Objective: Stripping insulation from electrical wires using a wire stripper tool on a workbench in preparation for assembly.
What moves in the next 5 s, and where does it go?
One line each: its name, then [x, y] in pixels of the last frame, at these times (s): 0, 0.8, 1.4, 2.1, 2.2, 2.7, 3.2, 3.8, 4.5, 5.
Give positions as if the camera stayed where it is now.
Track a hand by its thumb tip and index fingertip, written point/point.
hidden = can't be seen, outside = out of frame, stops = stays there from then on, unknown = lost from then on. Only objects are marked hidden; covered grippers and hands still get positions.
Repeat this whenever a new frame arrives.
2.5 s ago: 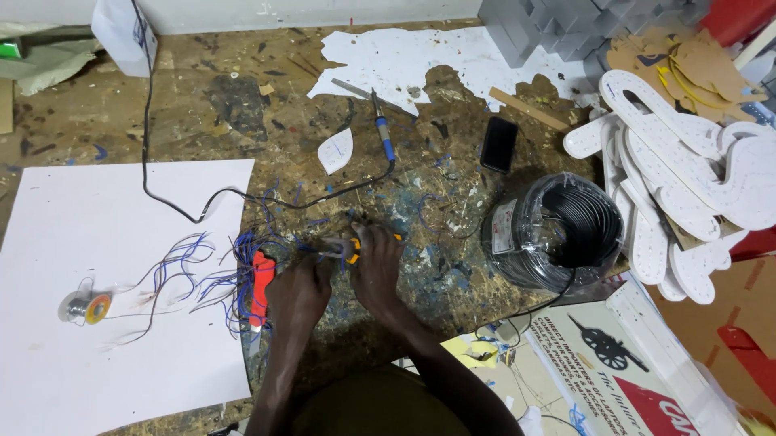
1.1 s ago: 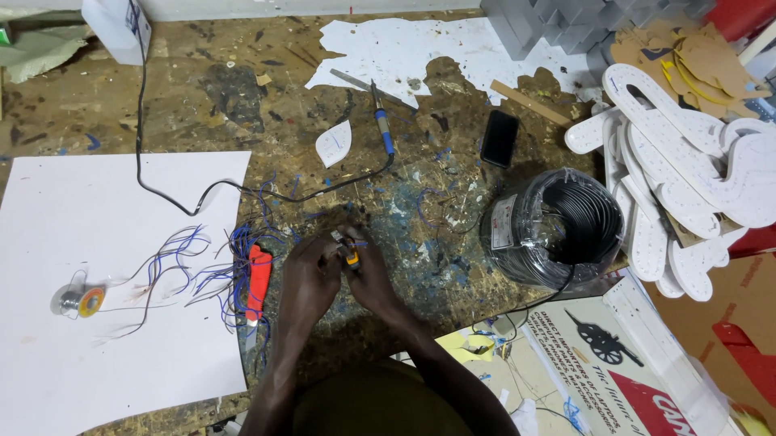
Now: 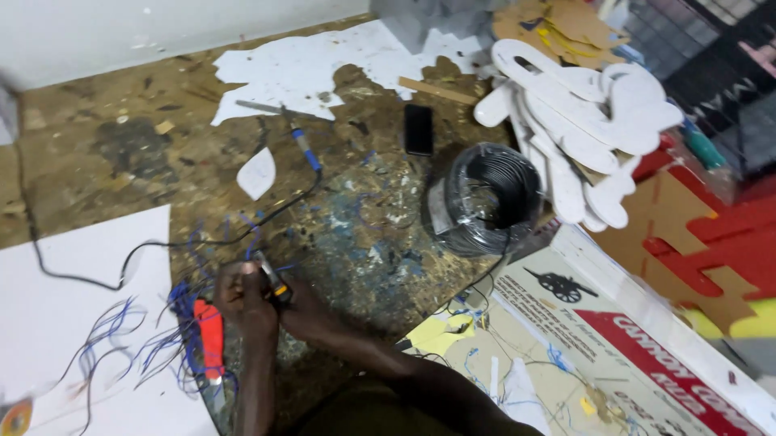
yellow and black handled pliers: [279, 288] [337, 271] [335, 273] [301, 306] [301, 296] [292, 281] [304, 275] [301, 282] [274, 283] [312, 270]
short dark wire: [253, 254] [235, 231] [336, 207] hidden hidden hidden hidden hidden hidden hidden
short blue wire: hidden hidden hidden hidden hidden [266, 281] [301, 254] [279, 258] [208, 281] [190, 252]
left hand: [247, 266]/[253, 268] [234, 242]/[244, 248] [335, 213]/[323, 198] [231, 310]/[227, 300] [229, 308]/[226, 298] [258, 290]/[253, 284] [295, 297]/[304, 290] [268, 295]/[277, 292] [205, 283]/[215, 272] [207, 250]/[228, 249]
right hand: [261, 303]/[258, 293] [325, 266]/[330, 274] [324, 268]/[331, 258] [291, 321]/[278, 291] [288, 311]/[278, 295] [280, 292]/[269, 284] [301, 308]/[286, 261] [288, 283]/[289, 278] [259, 294]/[258, 293] [284, 271]/[289, 268]

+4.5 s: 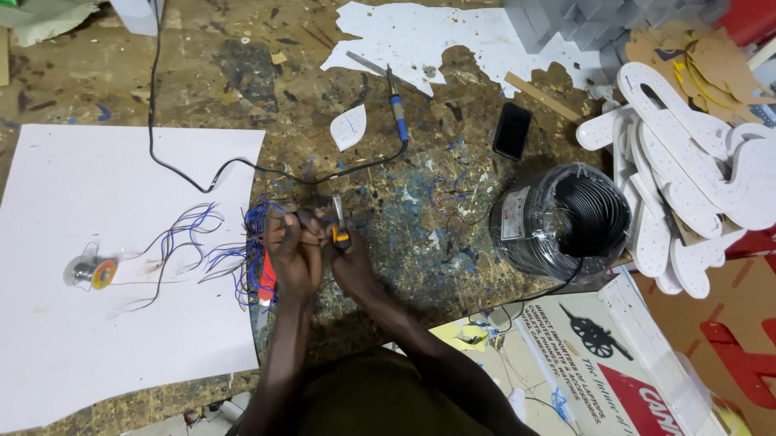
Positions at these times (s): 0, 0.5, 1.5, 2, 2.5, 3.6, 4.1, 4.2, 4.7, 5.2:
yellow and black handled pliers: [341, 235] [377, 234] [365, 237] [365, 233] [357, 241] [388, 237] [389, 240] [385, 244] [355, 254] [360, 254]
short blue wire: [291, 212] [285, 181] [356, 205] [344, 217] [333, 192] [409, 183] hidden hidden hidden hidden
short blue wire: hidden hidden hidden hidden hidden hidden hidden hidden [329, 246] [348, 255]
left hand: [289, 213]/[299, 206] [300, 184]/[318, 189] [340, 210]/[347, 204] [337, 212]/[335, 205] [337, 218]/[340, 217] [402, 193]/[413, 173] [359, 281]/[360, 270] [356, 279]/[358, 268] [320, 248]/[322, 243] [345, 260]/[347, 256]
right hand: [325, 240]/[324, 238] [351, 227]/[357, 225] [349, 245]/[342, 237] [349, 232]/[341, 228] [340, 249]/[331, 233] [375, 240]/[382, 225] [374, 235]/[376, 228] [370, 241]/[373, 230] [352, 271]/[342, 249] [339, 264]/[345, 232]

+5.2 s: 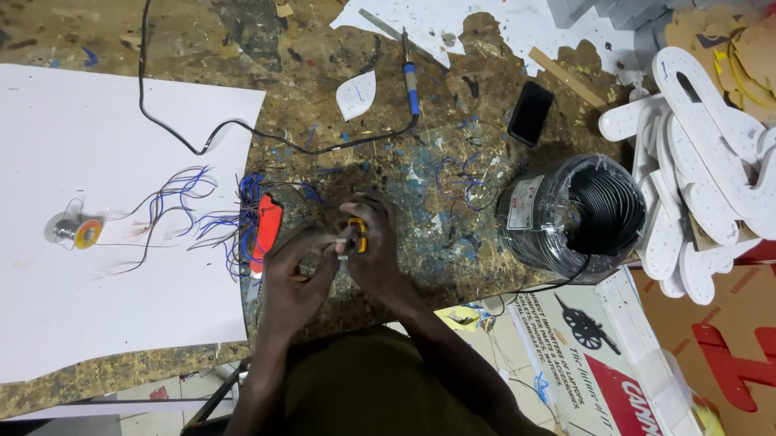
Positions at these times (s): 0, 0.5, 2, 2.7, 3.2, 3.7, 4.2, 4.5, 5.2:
yellow and black handled pliers: [358, 234] [359, 236] [396, 204] [374, 215] [370, 219] [352, 228] [352, 202] [365, 204] [371, 214]
short blue wire: [344, 235] [342, 238] [354, 204] [345, 207] [339, 207] [345, 189] [307, 154] [353, 150] hidden
left hand: [341, 242]/[343, 237] [330, 244]/[339, 236] [328, 168]/[343, 171] [329, 208]/[329, 222] [324, 218]/[327, 217] [341, 204]/[348, 202] [301, 159]/[318, 170] [341, 153]/[355, 164] [306, 188]/[313, 182]
right hand: [334, 243]/[343, 209] [341, 233]/[348, 211] [383, 201]/[391, 193] [361, 223]/[363, 193] [361, 226]/[361, 204] [334, 236]/[330, 226] [337, 206]/[340, 190] [365, 204]/[371, 194] [353, 209]/[350, 219]

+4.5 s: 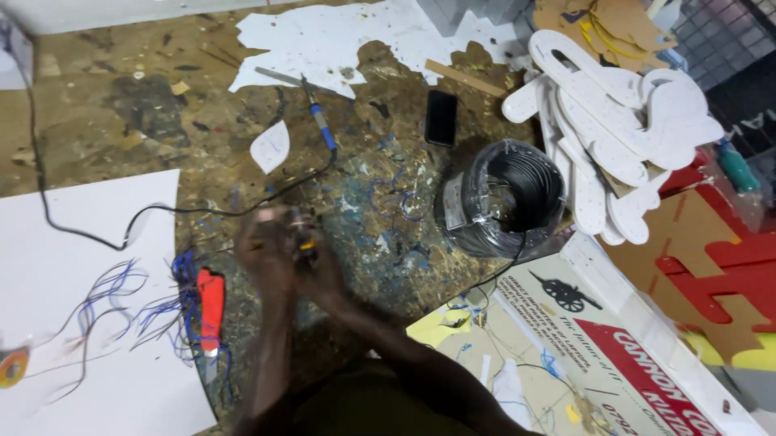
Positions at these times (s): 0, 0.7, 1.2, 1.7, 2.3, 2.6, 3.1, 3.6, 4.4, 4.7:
yellow and black handled pliers: [307, 246] [313, 254] [334, 259] [332, 256] [319, 263] [321, 258] [313, 265] [317, 273] [307, 268] [306, 278]
short blue wire: hidden hidden [299, 247] [304, 248] [285, 265] [282, 266] [304, 280] [304, 280] [230, 285] [245, 227]
left hand: [257, 208]/[274, 214] [237, 248]/[244, 241] [292, 253]/[293, 242] [288, 249]/[294, 242] [280, 265]/[285, 248] [278, 268]/[287, 258] [303, 287]/[308, 277] [305, 294]/[310, 287] [262, 268]/[280, 264] [267, 262]/[286, 259]
right hand: [307, 246]/[310, 235] [293, 255]/[295, 265] [315, 270]/[313, 255] [315, 256]/[313, 259] [290, 264]/[291, 262] [305, 262]/[297, 253] [307, 287]/[296, 244] [306, 261]/[307, 236] [276, 268]/[271, 262] [286, 272]/[282, 277]

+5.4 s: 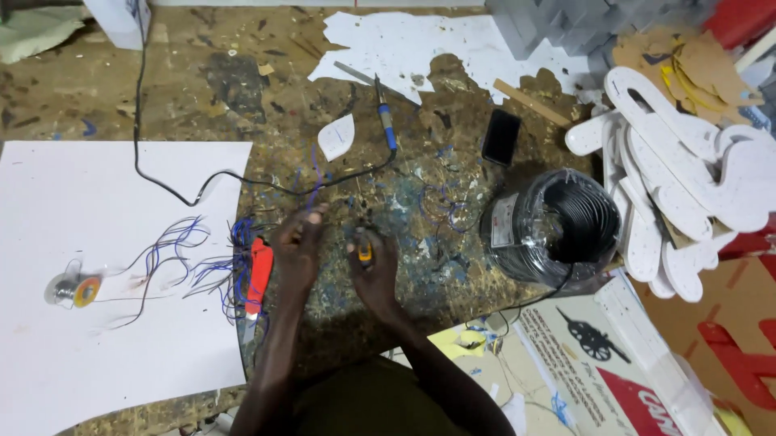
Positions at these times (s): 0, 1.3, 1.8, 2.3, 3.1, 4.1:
yellow and black handled pliers: [365, 253] [364, 247] [363, 249] [356, 252] [371, 231] [351, 257]
short blue wire: [315, 188] [346, 237] [332, 241] [314, 212] [311, 177] hidden
left hand: [317, 215]/[323, 212] [324, 246]/[341, 245] [316, 239]/[315, 224] [328, 231]/[331, 238] [311, 190]/[325, 212] [304, 259]/[318, 244]
right hand: [352, 243]/[361, 229] [348, 253]/[337, 250] [350, 251]/[348, 254] [334, 261]/[335, 266] [356, 234]/[363, 224] [332, 259]/[329, 254]

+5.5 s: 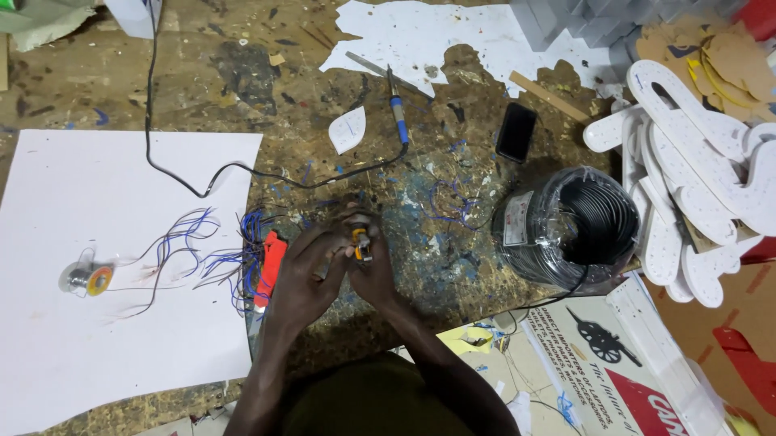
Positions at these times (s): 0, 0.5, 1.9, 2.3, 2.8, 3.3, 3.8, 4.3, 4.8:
yellow and black handled pliers: [360, 240] [384, 242] [353, 235] [358, 227] [384, 238] [368, 238] [371, 241] [350, 249] [357, 242]
short black wire: [348, 242] [372, 251] [325, 193] [326, 205] [351, 224] [331, 235] [307, 225] [328, 236] [300, 211]
left hand: [348, 246]/[355, 237] [364, 259]/[372, 254] [326, 200]/[339, 210] [313, 198]/[321, 189] [330, 214]/[341, 213] [314, 222]/[324, 227] [299, 223]/[295, 228] [328, 239]/[329, 247] [290, 215]/[303, 214]
right hand: [339, 245]/[345, 221] [371, 227]/[372, 214] [342, 236]/[355, 219] [348, 211]/[348, 224] [366, 244]/[364, 218] [351, 238]/[344, 230] [355, 242]/[349, 236] [328, 260]/[317, 247] [330, 232]/[331, 239]

